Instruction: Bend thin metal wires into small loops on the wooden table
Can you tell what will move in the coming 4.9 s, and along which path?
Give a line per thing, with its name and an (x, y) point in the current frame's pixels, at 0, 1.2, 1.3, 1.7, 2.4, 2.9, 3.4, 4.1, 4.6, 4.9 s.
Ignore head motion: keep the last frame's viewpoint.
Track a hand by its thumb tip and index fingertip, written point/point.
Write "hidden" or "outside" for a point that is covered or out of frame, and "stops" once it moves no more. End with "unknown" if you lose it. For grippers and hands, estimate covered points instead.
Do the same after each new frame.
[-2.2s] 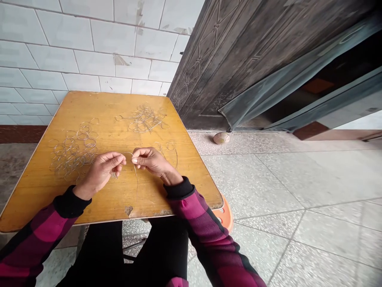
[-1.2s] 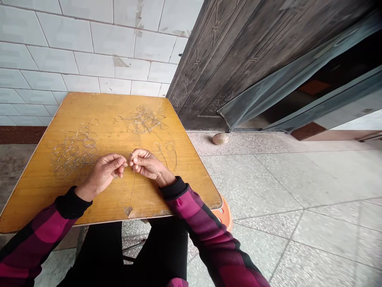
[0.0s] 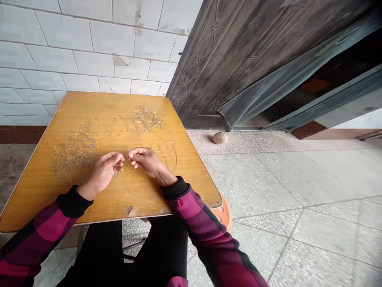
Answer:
thin metal wire: (131, 165) (132, 155) (130, 156) (128, 157) (150, 160) (152, 157) (150, 157) (150, 157) (148, 154) (146, 145)
left hand: (123, 156)/(122, 159) (133, 167)/(131, 174) (132, 166)/(131, 173) (132, 164)/(128, 174) (136, 183)/(127, 192) (136, 183)/(130, 190) (132, 174)/(130, 179) (80, 171)/(81, 169) (91, 193)/(95, 186) (88, 188)/(89, 185)
right hand: (129, 155)/(129, 156) (135, 149)/(135, 150) (133, 150)/(133, 151) (130, 152)/(131, 155) (146, 146)/(150, 149) (156, 144)/(156, 148) (152, 188)/(151, 175) (157, 193)/(153, 179) (159, 161)/(152, 158) (157, 142)/(153, 141)

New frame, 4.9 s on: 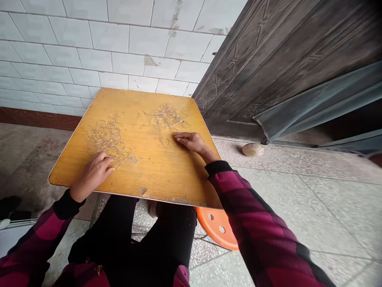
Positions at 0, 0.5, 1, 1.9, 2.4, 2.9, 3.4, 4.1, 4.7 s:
thin metal wire: hidden hidden (129, 145) (134, 141) (134, 141) (135, 141) (139, 144) (141, 146) (137, 143)
thin metal wire with looped end: (191, 142) (189, 140) (185, 136) stops
left hand: (112, 167)/(113, 165) (103, 157)/(105, 160) (117, 135)/(116, 139) (127, 134)/(126, 135) (122, 129)/(120, 131) (125, 131)/(122, 133) (130, 141)/(131, 142) (132, 144)/(133, 145) (124, 133)/(124, 136)
right hand: (178, 139)/(174, 137) (174, 144)/(174, 136) (140, 150)/(138, 141) (138, 146)/(138, 152) (144, 144)/(142, 148) (147, 142)/(144, 147) (149, 148)/(147, 153) (149, 147)/(149, 153) (148, 147)/(145, 151)

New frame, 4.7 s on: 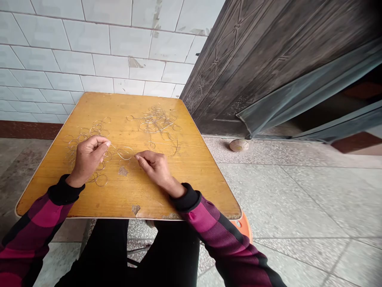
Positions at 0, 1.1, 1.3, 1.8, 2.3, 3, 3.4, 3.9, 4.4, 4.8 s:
thin metal wire: (124, 154) (124, 154) (124, 154) (123, 152) (123, 152) (123, 155) (133, 151) (135, 147) (134, 148) (131, 151)
left hand: (108, 143)/(108, 146) (109, 143)/(109, 146) (109, 143)/(108, 146) (112, 145)/(109, 149) (113, 147)/(108, 149) (113, 149)/(113, 152) (100, 143)/(101, 143) (135, 172)/(135, 157) (132, 165)/(131, 157) (127, 162)/(124, 159)
right hand: (136, 157)/(134, 162) (137, 154)/(138, 161) (139, 153)/(139, 160) (138, 156)/(136, 162) (140, 159)/(135, 159) (139, 164)/(130, 162) (143, 152)/(140, 155) (141, 150)/(138, 152) (143, 151)/(139, 152) (140, 153)/(137, 155)

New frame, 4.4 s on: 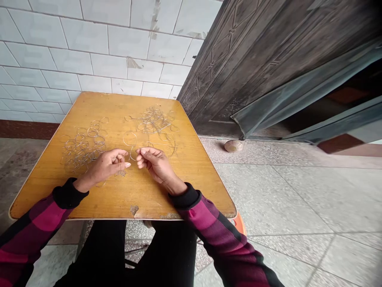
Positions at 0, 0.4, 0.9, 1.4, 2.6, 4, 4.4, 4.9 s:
thin metal wire: (133, 148) (130, 151) (129, 157) (127, 163) (127, 163) (128, 179) (131, 161) (129, 148)
left hand: (130, 165)/(129, 157) (126, 162)/(122, 159) (122, 155)/(122, 150) (127, 163)/(124, 168) (122, 155)/(122, 161) (131, 178)/(125, 182) (128, 163)/(126, 165) (131, 144)/(130, 147)
right hand: (142, 151)/(137, 152) (139, 153)/(135, 155) (136, 155)/(133, 158) (132, 159)/(131, 163) (132, 159)/(131, 164) (133, 168)/(129, 169) (137, 162)/(130, 156) (132, 157)/(130, 155)

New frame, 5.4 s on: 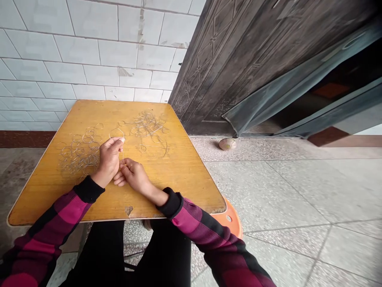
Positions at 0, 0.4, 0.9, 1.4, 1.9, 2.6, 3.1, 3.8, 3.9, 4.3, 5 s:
thin metal wire: (122, 148) (119, 150) (110, 144) (136, 151) (136, 150) (132, 151) (135, 156) (136, 154) (137, 154) (139, 154) (147, 153)
left hand: (124, 140)/(122, 145) (120, 138)/(116, 141) (109, 129)/(105, 131) (137, 151)/(137, 156) (134, 151)/(134, 155) (131, 149)/(129, 152) (132, 152)/(132, 156) (135, 152)/(133, 156) (137, 153)/(136, 158) (139, 157)/(138, 163) (147, 166)/(141, 173)
right hand: (119, 163)/(118, 167) (115, 163)/(117, 170) (112, 167)/(116, 175) (136, 149)/(133, 148) (138, 148)/(138, 154) (135, 153)/(133, 151) (137, 150)/(137, 151) (137, 147)/(140, 154) (138, 146)/(141, 153) (139, 147)/(141, 154) (148, 143)/(151, 150)

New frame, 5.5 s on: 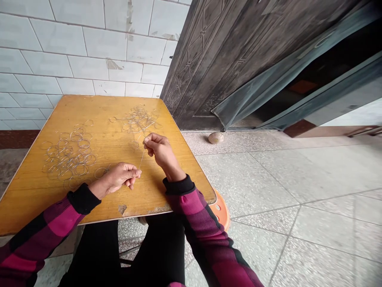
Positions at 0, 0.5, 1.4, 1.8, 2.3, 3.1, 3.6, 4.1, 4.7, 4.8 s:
thin metal wire: (143, 152) (154, 150) (148, 157) (148, 168) (148, 168) (148, 168) (148, 168) hidden hidden hidden
thin metal wire: hidden (107, 171) (107, 171) (109, 170) (124, 161) (124, 161) (127, 160) (131, 171) (126, 152) (126, 152)
left hand: (143, 171)/(137, 178) (148, 183)/(134, 189) (108, 159)/(107, 161) (98, 174)/(99, 178) (115, 159)/(115, 163) (121, 157)/(121, 161) (120, 157)/(120, 160) (129, 174)/(121, 179) (127, 155)/(126, 157) (126, 153)/(125, 155)
right hand: (143, 140)/(147, 145) (153, 140)/(157, 144) (153, 138)/(152, 143) (141, 147)/(140, 151) (138, 151)/(135, 152) (128, 163)/(125, 165) (133, 153)/(130, 155) (128, 163)/(128, 166) (128, 159)/(127, 154) (128, 158)/(128, 157)

